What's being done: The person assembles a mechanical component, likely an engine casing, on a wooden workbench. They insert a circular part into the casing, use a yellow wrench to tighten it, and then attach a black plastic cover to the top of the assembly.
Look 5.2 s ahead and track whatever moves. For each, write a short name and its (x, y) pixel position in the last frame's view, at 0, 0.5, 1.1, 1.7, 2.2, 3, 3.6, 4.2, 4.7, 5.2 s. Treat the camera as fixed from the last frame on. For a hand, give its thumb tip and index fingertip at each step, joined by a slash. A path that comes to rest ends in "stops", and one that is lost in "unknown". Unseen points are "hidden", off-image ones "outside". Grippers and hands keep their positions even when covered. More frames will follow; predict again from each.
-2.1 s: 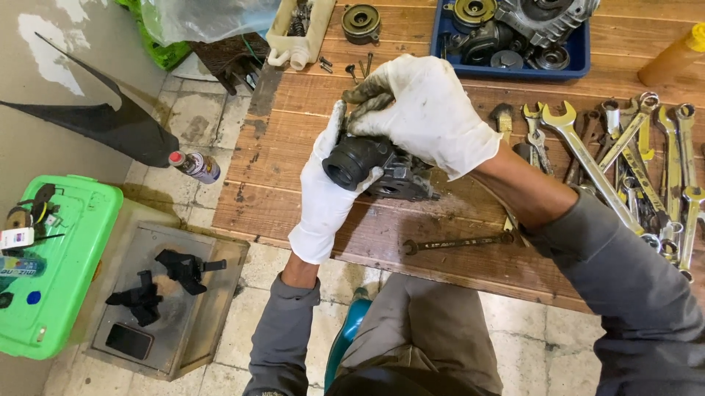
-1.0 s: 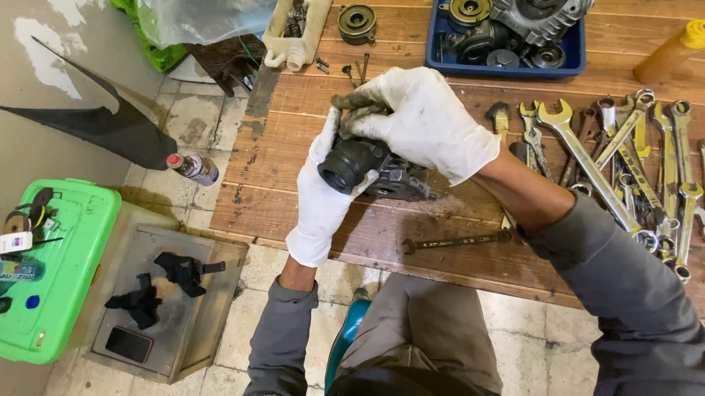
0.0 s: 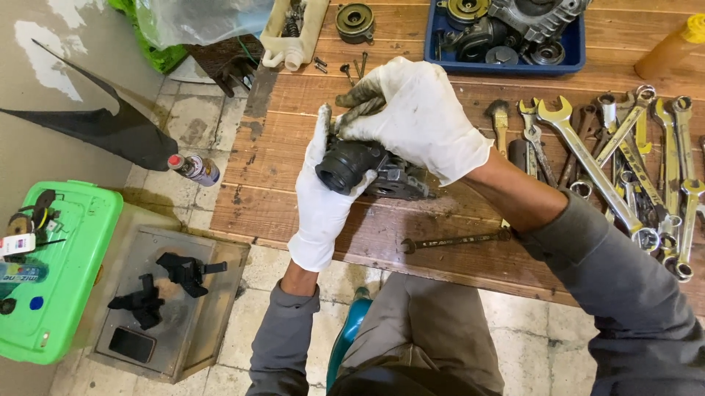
left hand: (371, 173)/(322, 112) (372, 174)/(325, 113) (373, 174)/(325, 113) (373, 173)/(327, 112) (373, 173)/(326, 114) (372, 174)/(327, 113) (374, 173)/(327, 115) (376, 177)/(325, 115) (377, 186)/(317, 114) (366, 191)/(318, 114)

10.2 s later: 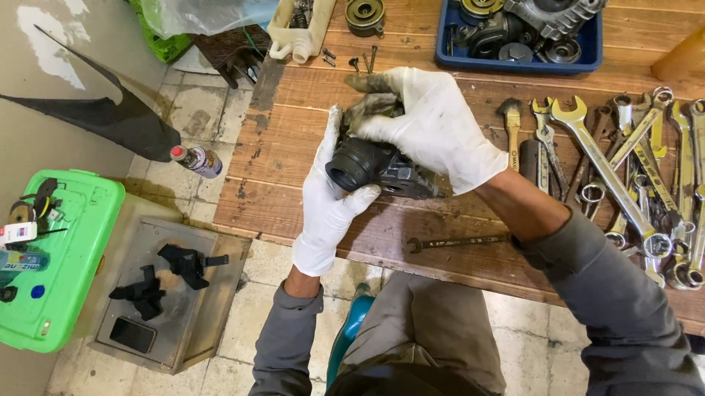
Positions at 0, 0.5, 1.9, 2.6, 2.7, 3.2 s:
left hand: (378, 188)/(332, 113) (377, 188)/(332, 114) (376, 188)/(332, 115) (359, 189)/(317, 109) (361, 189)/(321, 109) (365, 188)/(328, 113)

